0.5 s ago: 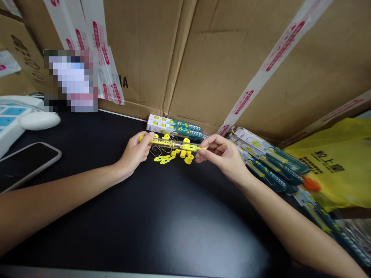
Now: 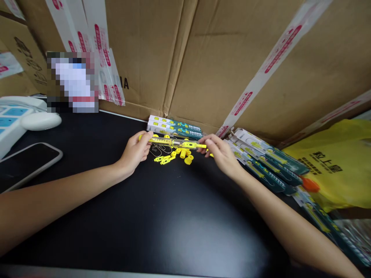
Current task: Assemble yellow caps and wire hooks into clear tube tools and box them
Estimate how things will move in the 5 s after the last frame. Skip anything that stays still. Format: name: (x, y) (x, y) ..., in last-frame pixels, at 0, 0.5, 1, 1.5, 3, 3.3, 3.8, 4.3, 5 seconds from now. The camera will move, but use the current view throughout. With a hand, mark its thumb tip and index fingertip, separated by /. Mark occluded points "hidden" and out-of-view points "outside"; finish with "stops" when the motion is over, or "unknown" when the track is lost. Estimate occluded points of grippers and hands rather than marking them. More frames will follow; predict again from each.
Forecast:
wide yellow tube cap: (188, 160) (188, 159) (205, 143) (212, 144) (208, 148) (208, 148) (207, 149) (203, 151) (202, 153)
right hand: (204, 141)/(199, 145) (188, 162)/(191, 160) (203, 150)/(204, 145) (207, 149)/(201, 143) (202, 151)/(202, 149) (202, 151)/(202, 149) (201, 153)/(206, 145) (204, 149)/(202, 148) (197, 159)/(203, 149)

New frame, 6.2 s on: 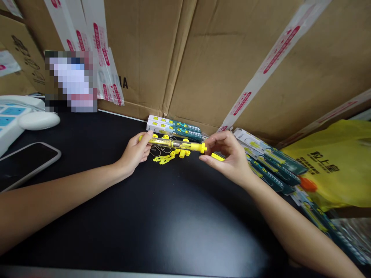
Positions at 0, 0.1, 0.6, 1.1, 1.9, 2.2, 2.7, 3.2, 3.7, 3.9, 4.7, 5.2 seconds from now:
small yellow screw cap: (187, 153) (187, 153) (187, 152) (208, 146) (210, 142) (209, 143) (207, 143) (206, 147) stops
right hand: (200, 159)/(208, 146) (210, 152)/(210, 142) (187, 156)/(186, 153) (211, 138)/(213, 143) (207, 146)/(212, 142) (206, 148)/(211, 144) (205, 147)/(209, 145) (207, 141)/(207, 155) (205, 143)/(206, 156) (206, 144)/(205, 148) (207, 144)/(204, 150) (203, 150)/(207, 136)

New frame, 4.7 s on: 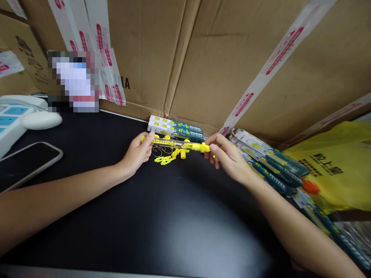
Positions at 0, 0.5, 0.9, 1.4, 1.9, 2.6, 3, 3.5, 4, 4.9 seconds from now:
wide yellow tube cap: (202, 148) (201, 147) (201, 148) (201, 148) (205, 144) (208, 143) (207, 144) (207, 145) stops
small yellow screw cap: (208, 148) (207, 148) (207, 148) (207, 149) (211, 146) (213, 143) (213, 144) (212, 146) stops
left hand: (155, 133)/(149, 143) (155, 133)/(150, 143) (155, 133)/(150, 143) (155, 133)/(149, 144) (159, 137)/(154, 144) stops
right hand: (208, 145)/(206, 151) (205, 151)/(208, 137) (205, 148)/(208, 140) (207, 148)/(207, 142) (203, 151)/(207, 143) (206, 150)/(210, 142) (205, 150)/(208, 141) (205, 151)/(208, 143) (204, 152)/(206, 144) (203, 152)/(205, 144)

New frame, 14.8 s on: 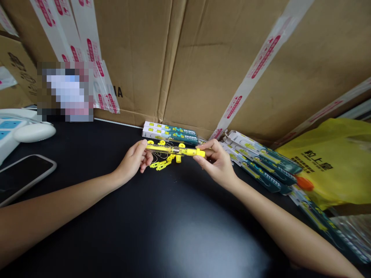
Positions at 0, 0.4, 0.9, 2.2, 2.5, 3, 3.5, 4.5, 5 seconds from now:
clear tube tool with yellow insert: (170, 150) (170, 150) (170, 150) (178, 155) (171, 183) (148, 170) (144, 165) (148, 173) (149, 181)
wide yellow tube cap: (197, 152) (196, 152) (196, 151) (202, 144) (192, 157) (160, 139) (153, 138) (164, 147) (164, 154)
small yellow screw cap: (202, 154) (201, 153) (202, 152) (209, 142) (197, 154) (163, 135) (155, 133) (167, 142) (167, 149)
thin metal wire hook: hidden hidden hidden hidden hidden hidden hidden (177, 147) (170, 170)
left hand: (149, 140)/(148, 152) (149, 140)/(147, 152) (149, 140)/(148, 151) (164, 156)/(160, 169) (179, 179)/(179, 180) (158, 150)/(156, 155) (154, 146)/(151, 152) (162, 154)/(162, 154) (168, 160)/(164, 164)
right hand: (194, 157)/(199, 152) (194, 156)/(198, 152) (196, 156)/(199, 153) (205, 144)/(205, 141) (194, 160)/(191, 155) (187, 159)/(184, 157) (162, 158)/(164, 157) (180, 155)/(182, 155) (177, 165)/(182, 166)

